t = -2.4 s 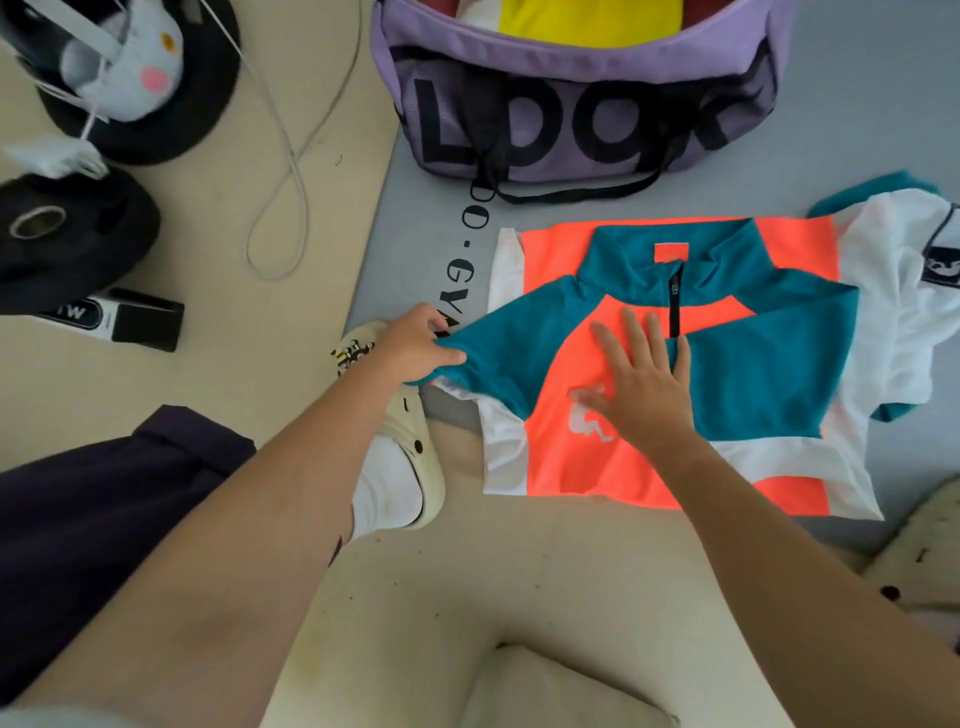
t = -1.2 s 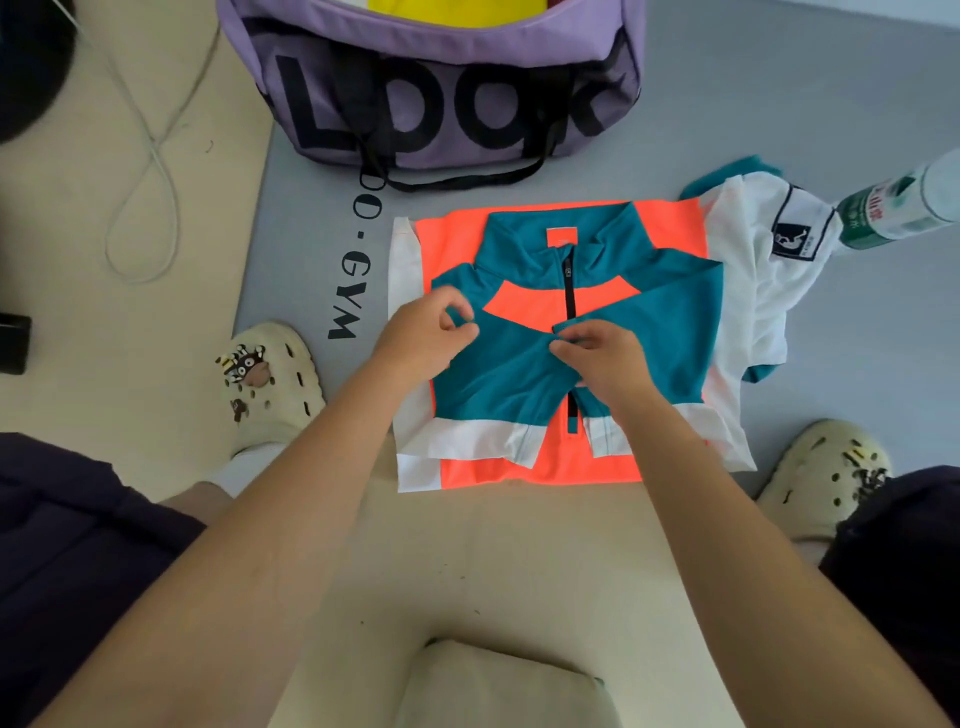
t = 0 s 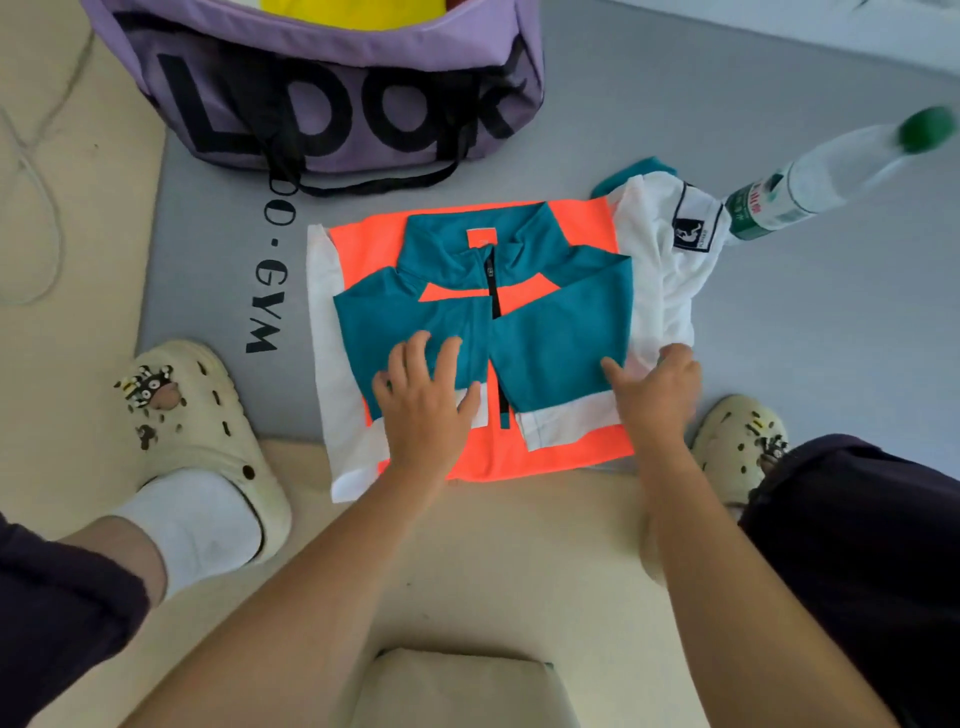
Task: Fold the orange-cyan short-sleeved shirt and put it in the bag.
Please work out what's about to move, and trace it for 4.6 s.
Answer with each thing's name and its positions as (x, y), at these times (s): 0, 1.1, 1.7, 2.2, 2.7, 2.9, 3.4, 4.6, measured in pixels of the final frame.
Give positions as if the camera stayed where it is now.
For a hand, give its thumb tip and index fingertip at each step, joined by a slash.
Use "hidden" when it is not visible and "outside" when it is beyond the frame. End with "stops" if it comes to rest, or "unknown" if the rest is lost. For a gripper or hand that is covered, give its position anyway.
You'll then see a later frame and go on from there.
orange-cyan short-sleeved shirt: (487, 345) (492, 342) (489, 338) (479, 343) (487, 344) (487, 341) (463, 341) (411, 347)
left hand: (471, 387)/(446, 349) (482, 393)/(453, 387) (522, 367)/(494, 388) (586, 424)/(585, 431) (623, 397)/(618, 406) (606, 399)/(606, 408) (551, 354)/(528, 371) (363, 402)/(340, 413)
right hand: (604, 361)/(658, 357) (552, 342)/(562, 320) (599, 302)/(616, 293) (608, 437)/(632, 450) (625, 404)/(621, 418) (634, 303)/(646, 325) (558, 247)/(574, 264) (457, 333)/(478, 352)

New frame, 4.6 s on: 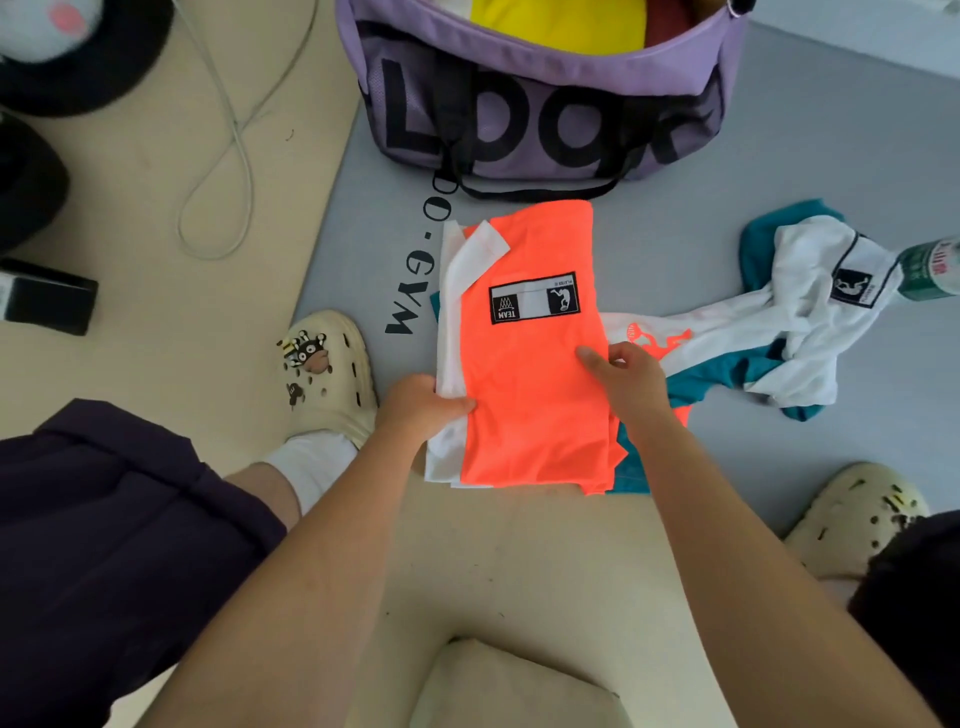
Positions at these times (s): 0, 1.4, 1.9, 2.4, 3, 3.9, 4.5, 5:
orange-cyan short-sleeved shirt: (525, 353) (525, 325) (527, 341) (531, 337) (531, 337) (551, 333) stops
left hand: (475, 397)/(452, 403) (455, 405)/(433, 437) (429, 411)/(405, 393) (542, 353)/(526, 297) (530, 330)/(508, 283) (504, 320)/(469, 321) (526, 326)/(510, 313) (504, 301)/(504, 295)
right hand: (580, 347)/(596, 369) (583, 386)/(608, 401) (603, 427)/(633, 450) (564, 331)/(574, 283) (591, 241)/(607, 201) (609, 329)/(623, 343) (611, 328)/(629, 342) (638, 321)/(639, 324)

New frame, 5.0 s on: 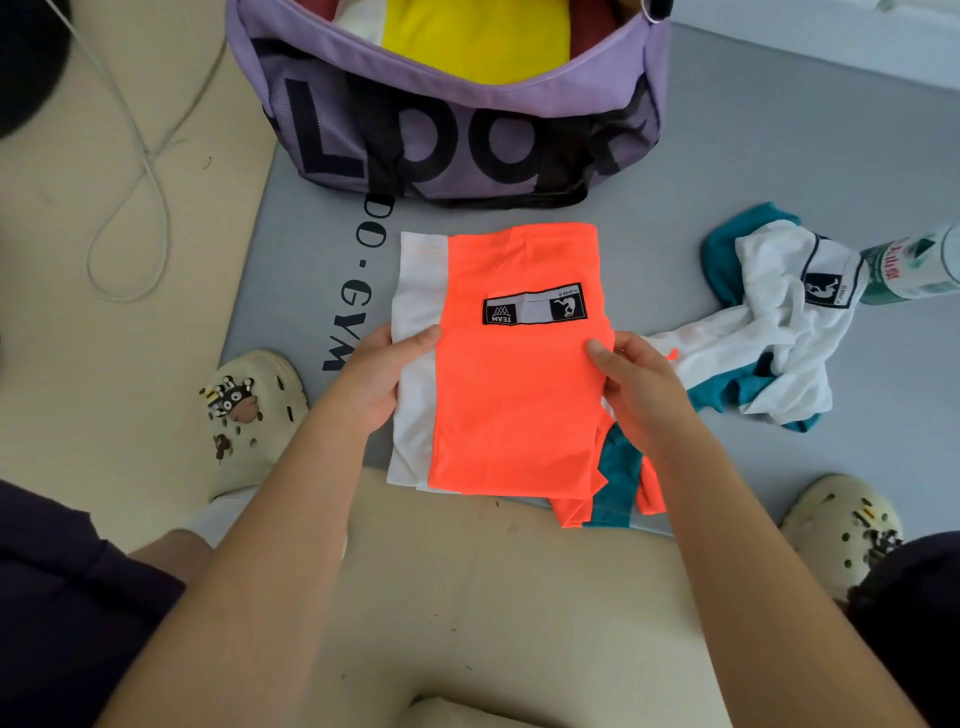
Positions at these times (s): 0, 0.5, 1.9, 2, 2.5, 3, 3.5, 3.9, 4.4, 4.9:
orange-cyan short-sleeved shirt: (502, 363) (503, 362) (542, 318) (540, 311) (539, 309) (543, 311) (539, 320) (537, 312) stops
left hand: (441, 332)/(445, 324) (437, 358)/(448, 312) (471, 288)/(463, 289) (468, 299)/(446, 291) (443, 355)/(437, 368) (467, 363)/(466, 369) (502, 364)/(512, 416) (492, 358)/(483, 369) (477, 359)/(471, 352) (451, 293)/(424, 282)
right hand: (586, 345)/(588, 347) (580, 376)/(581, 327) (615, 279)/(636, 276) (616, 289)/(647, 274) (636, 362)/(650, 391) (561, 363)/(571, 387) (556, 379)/(556, 412) (606, 358)/(611, 376) (592, 351)/(603, 360) (608, 296)/(625, 331)

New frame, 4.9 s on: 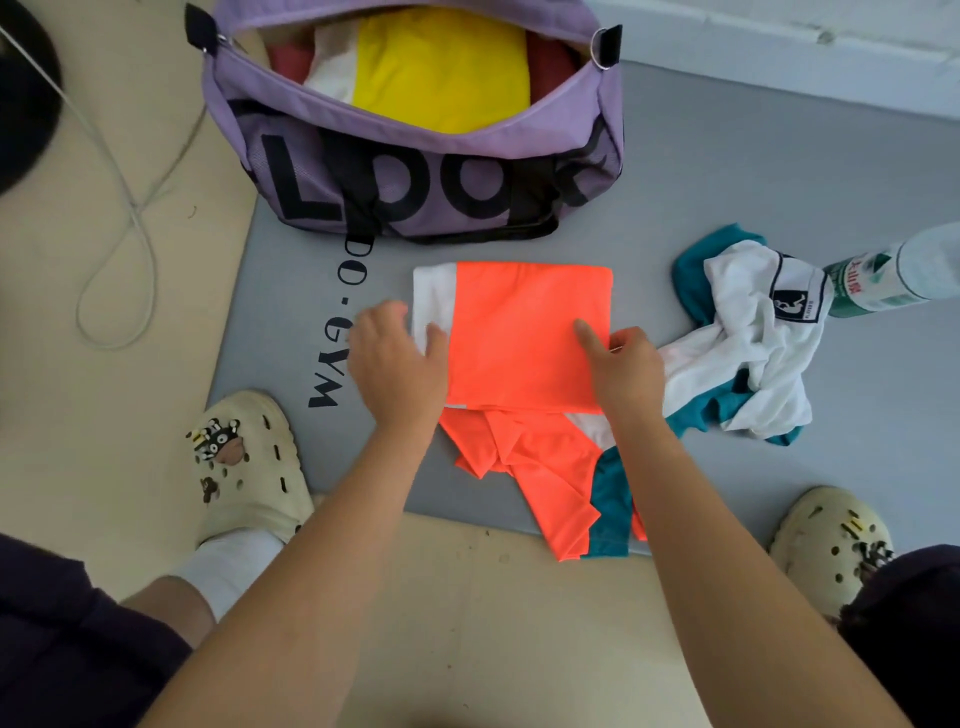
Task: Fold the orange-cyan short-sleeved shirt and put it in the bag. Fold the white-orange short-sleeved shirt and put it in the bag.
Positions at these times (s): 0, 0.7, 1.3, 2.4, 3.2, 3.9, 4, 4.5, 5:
orange-cyan short-sleeved shirt: (513, 336) (511, 333) (499, 307) (416, 65) (372, 49) stops
white-orange short-sleeved shirt: (682, 372) (682, 372) (682, 372) (682, 372) (682, 372) (652, 398) (648, 398) hidden hidden
left hand: (431, 325)/(404, 315) (456, 317)/(413, 341) (432, 279)/(429, 275) (354, 61)/(321, 42) (538, 228)/(525, 219) (666, 410)/(642, 417) (718, 400)/(665, 408) unknown
right hand: (584, 320)/(604, 353) (572, 316)/(603, 338) (580, 266)/(578, 285) (479, 67)/(515, 55) (635, 295)/(656, 275) (684, 333)/(643, 348) (721, 305)/(683, 300) unknown

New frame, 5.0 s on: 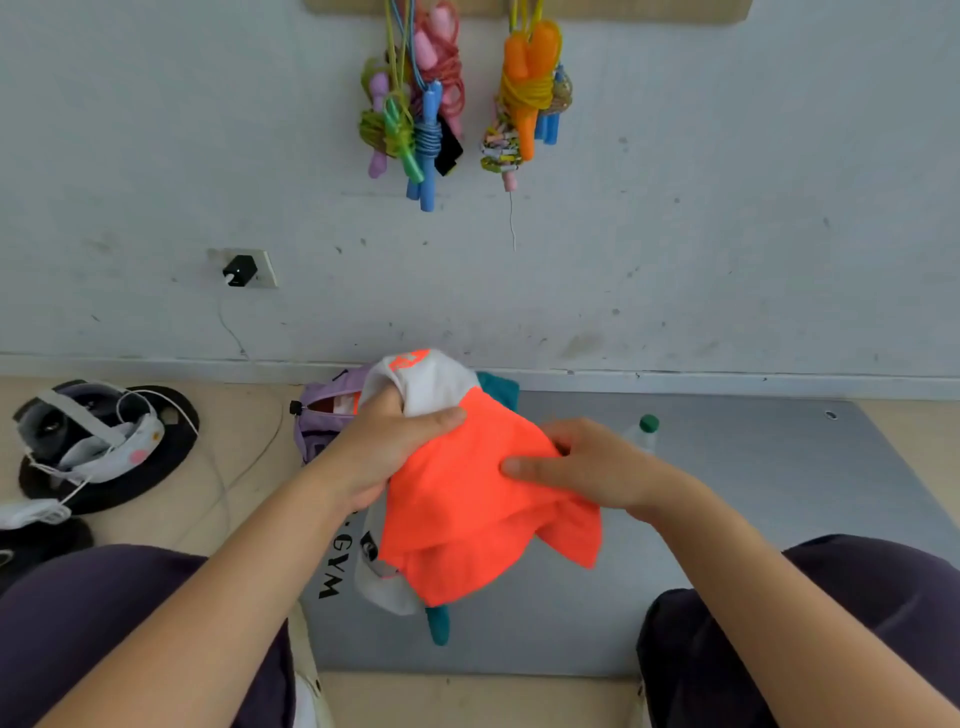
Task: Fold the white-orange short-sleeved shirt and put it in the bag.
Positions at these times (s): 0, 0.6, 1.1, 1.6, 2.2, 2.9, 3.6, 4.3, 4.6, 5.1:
white-orange short-sleeved shirt: (465, 480) (526, 465) (490, 496) (467, 446) (481, 482) (486, 449) (504, 483) (482, 514) (490, 517) (504, 522)
left hand: (461, 409)/(456, 384) (509, 416)/(497, 358) (476, 370)/(487, 385) (510, 421)/(506, 406) (444, 359)/(467, 374) (446, 376)/(451, 358) (465, 435)/(467, 428) (444, 401)/(430, 429) (442, 466)/(423, 455) (444, 441)/(439, 442)
right hand: (500, 466)/(517, 478) (558, 344)/(526, 370) (531, 352)/(510, 375) (505, 403)/(520, 425) (562, 365)/(579, 383) (530, 393)/(497, 419) (571, 387)/(565, 357) (535, 425)/(540, 450) (556, 440)/(544, 458) (577, 467)/(569, 483)

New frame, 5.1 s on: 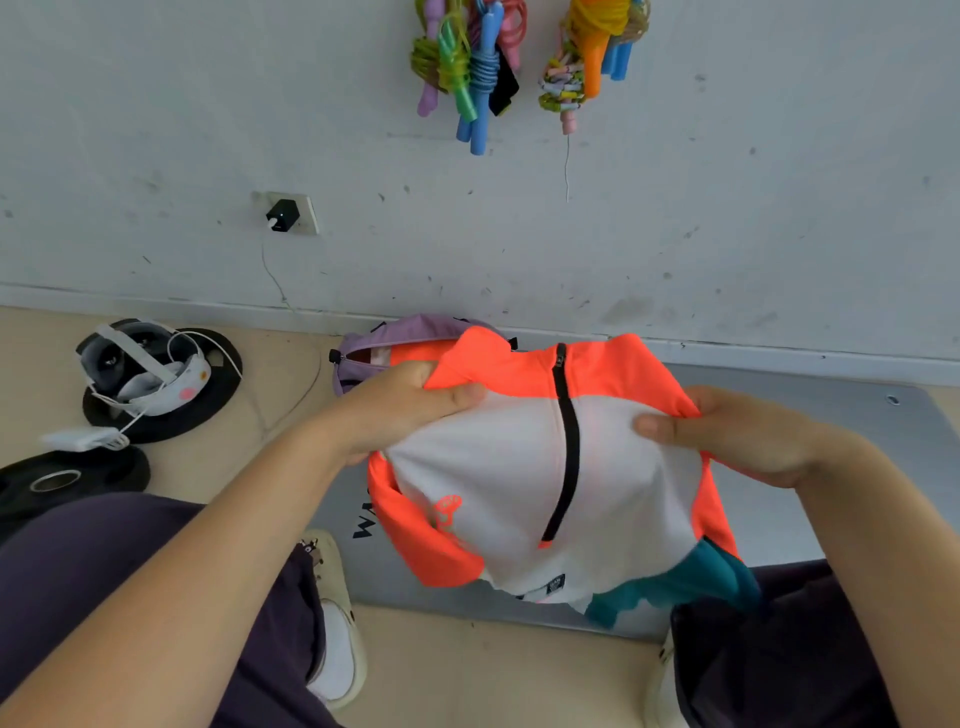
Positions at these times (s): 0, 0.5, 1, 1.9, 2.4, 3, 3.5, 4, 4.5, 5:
white-orange short-sleeved shirt: (547, 480) (544, 490) (516, 482) (541, 500) (527, 589) (528, 592) (523, 557) (520, 555) (511, 552) (506, 558)
left hand: (495, 392)/(486, 395) (473, 389)/(477, 390) (447, 370)/(434, 374) (452, 253)/(452, 233) (445, 496)/(435, 486) (447, 501)/(427, 493) (431, 447)/(415, 452) (402, 466)/(391, 463) (413, 511)/(401, 530) (387, 487)/(364, 488)
right hand: (635, 429)/(623, 445) (632, 442)/(621, 453) (644, 379)/(633, 384) (690, 267)/(681, 284) (580, 500)/(596, 486) (554, 484)/(574, 483) (554, 446)/(570, 442) (472, 519)/(488, 486) (448, 509)/(461, 473) (452, 516)/(464, 481)

